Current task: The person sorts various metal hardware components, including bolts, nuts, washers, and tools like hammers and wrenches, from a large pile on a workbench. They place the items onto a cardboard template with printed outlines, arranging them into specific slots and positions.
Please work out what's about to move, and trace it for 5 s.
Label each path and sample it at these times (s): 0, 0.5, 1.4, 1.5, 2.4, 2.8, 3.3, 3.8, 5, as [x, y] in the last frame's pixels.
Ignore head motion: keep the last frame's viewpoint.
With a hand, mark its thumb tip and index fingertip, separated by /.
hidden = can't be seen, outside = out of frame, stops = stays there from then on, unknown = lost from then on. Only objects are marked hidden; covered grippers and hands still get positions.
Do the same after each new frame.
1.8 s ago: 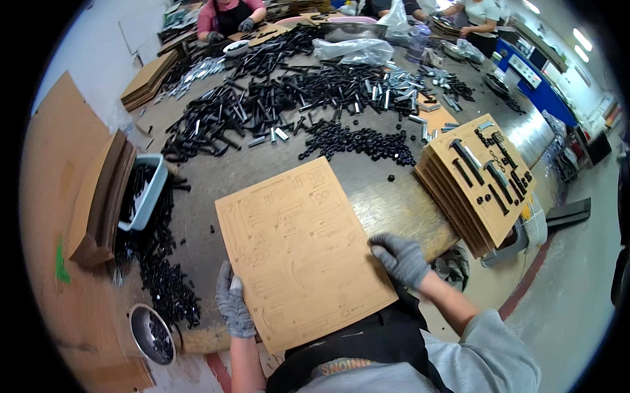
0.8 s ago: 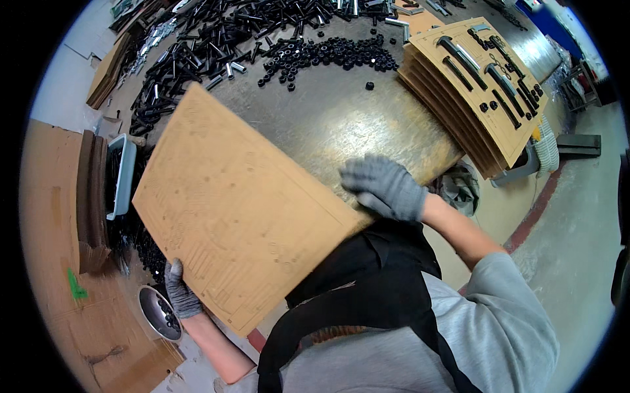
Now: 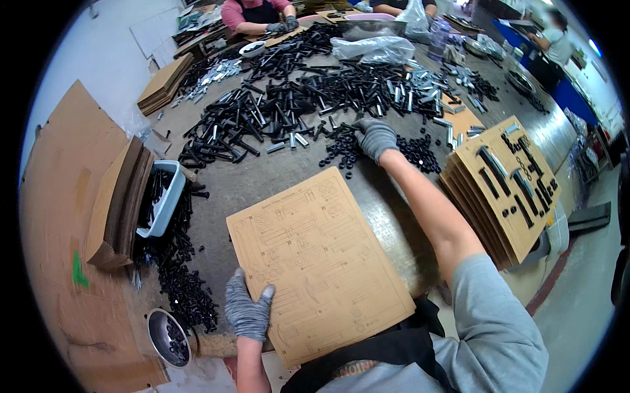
pair of black bolts: hidden hidden [322, 166] [297, 211] [285, 233] [283, 232] [280, 234] [284, 232] [283, 229]
pair of black bolts: hidden hidden hidden hidden hidden hidden hidden [316, 121] [311, 222]
left hand: [263, 289]/[240, 272] [268, 290]/[250, 277] [268, 284]/[250, 271] [269, 283]/[252, 270] [280, 233]/[278, 223] [280, 241]/[276, 228] [282, 240]/[276, 222] [285, 237]/[279, 220] [286, 236]/[277, 217]
right hand: [358, 133]/[360, 127] [358, 134]/[360, 124] [326, 171]/[327, 165] [304, 211]/[305, 204] [301, 232]/[302, 226] [315, 164]/[314, 159] [332, 122]/[336, 115] [314, 128]/[315, 123] [318, 216]/[318, 210]

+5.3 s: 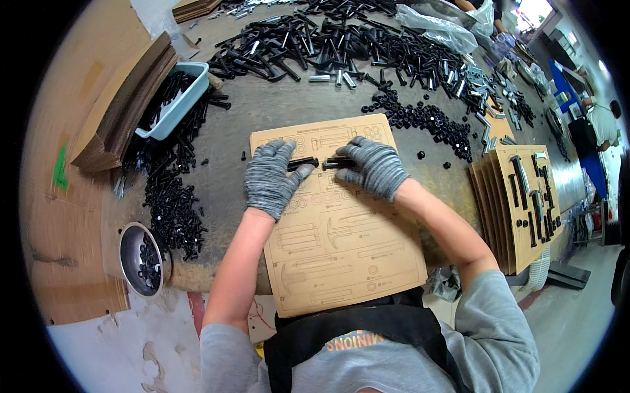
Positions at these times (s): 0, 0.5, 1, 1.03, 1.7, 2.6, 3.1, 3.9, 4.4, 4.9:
handful of small black screws: hidden hidden hidden hidden hidden [193, 187] [341, 211] [340, 214] [344, 216] [339, 218]
left hand: [305, 168]/[292, 146] [307, 171]/[303, 160] [267, 185]/[251, 166] [252, 194]/[233, 175] [190, 201]/[183, 193] [193, 190]/[190, 180] [332, 190]/[334, 182] [331, 188]/[324, 178] [321, 214]/[319, 200] [327, 189]/[316, 184]
right hand: [340, 173]/[341, 155] [337, 167]/[336, 156] [360, 159]/[358, 139] [366, 158]/[365, 137] [400, 154]/[398, 147] [406, 149]/[406, 143] [365, 193]/[364, 186] [342, 174]/[347, 172] [360, 203]/[364, 198] [354, 179]/[353, 172]

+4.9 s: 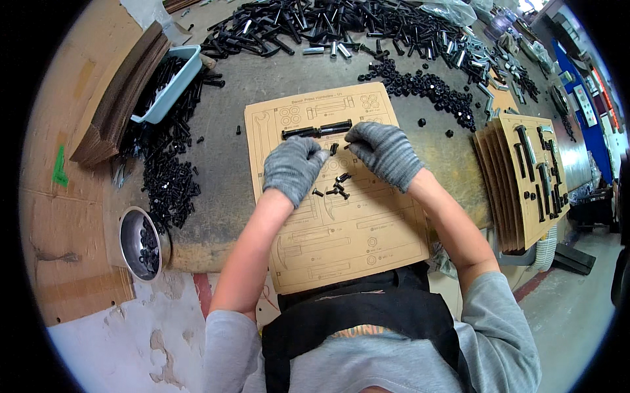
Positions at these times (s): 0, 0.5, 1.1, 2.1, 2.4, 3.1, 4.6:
handful of small black screws: [337, 187] [337, 187] [337, 187] [337, 187] [340, 188] [290, 160] [297, 156]
left hand: [325, 159]/[314, 155] [329, 159]/[322, 148] [333, 156]/[330, 142] [302, 167]/[292, 160] [343, 197]/[331, 188] [290, 170]/[280, 164] [275, 208]/[270, 199]
right hand: [352, 146]/[352, 139] [338, 142]/[335, 135] [342, 146]/[343, 140] [315, 150]/[312, 142] [347, 183]/[340, 176] [292, 145]/[294, 140] [329, 196]/[328, 188]

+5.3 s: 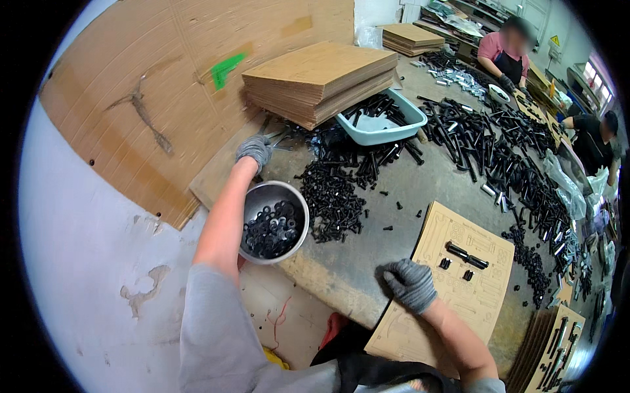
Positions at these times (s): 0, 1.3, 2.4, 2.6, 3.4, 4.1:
flat silver wrench: [277, 140] [381, 225] [456, 283] [453, 278] [441, 237] [442, 238]
left hand: [276, 147]/[269, 143] [365, 231]/[367, 225] [446, 277]/[451, 272] [447, 275]/[449, 271] [425, 261]/[419, 245] [408, 209]/[398, 199]
right hand: [386, 273]/[386, 270] [408, 249]/[407, 232] [457, 270]/[466, 254] [467, 263]/[464, 251] [448, 216]/[445, 212] [451, 222]/[453, 210]

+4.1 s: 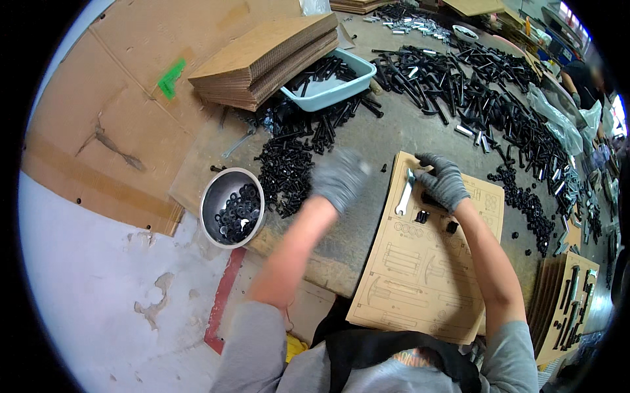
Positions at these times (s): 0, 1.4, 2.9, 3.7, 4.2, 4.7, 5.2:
black hex bolt: hidden [432, 291] [481, 233] stops
black hex bolt: hidden [457, 284] [481, 239] stops
black hex bolt: hidden [415, 315] [417, 314] [478, 254] stops
left hand: [363, 167]/[353, 159] [423, 289]/[425, 281] [451, 226]/[453, 221] [457, 250]/[456, 241] [291, 150]/[299, 142] [280, 134]/[280, 122] [388, 292]/[389, 279]
right hand: [417, 171]/[418, 159] [463, 289]/[463, 282] [425, 322]/[430, 310] [484, 260]/[488, 249] [501, 256]/[503, 248] [499, 250]/[497, 245] [411, 310]/[413, 291]

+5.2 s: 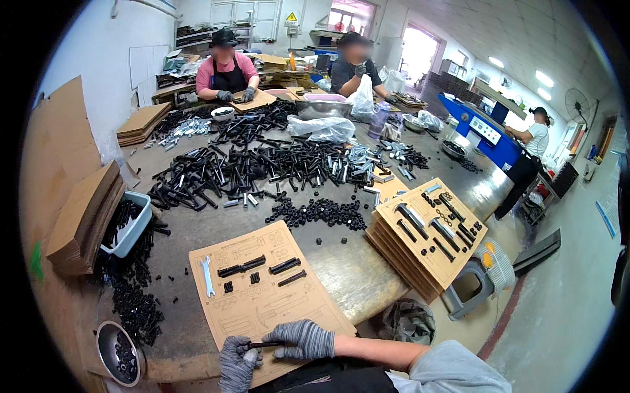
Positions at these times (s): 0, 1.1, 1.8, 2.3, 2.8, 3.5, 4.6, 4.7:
long black bolt: [264, 345] [274, 364] stops
silver metal sleeve: hidden hidden [252, 200] [253, 202] [277, 300] stops
left hand: [252, 351]/[244, 342] [242, 375]/[248, 375] [199, 333]/[200, 332] [199, 331]/[200, 331] [198, 326]/[199, 325] [190, 259]/[193, 260] [191, 260]/[190, 259] [190, 257]/[182, 251]
right hand: [276, 351]/[268, 338] [288, 365]/[281, 359] [272, 217]/[272, 212] [259, 204]/[260, 200] [286, 303]/[290, 300] [214, 203]/[214, 201] [205, 208]/[208, 211] [211, 220]/[214, 223]

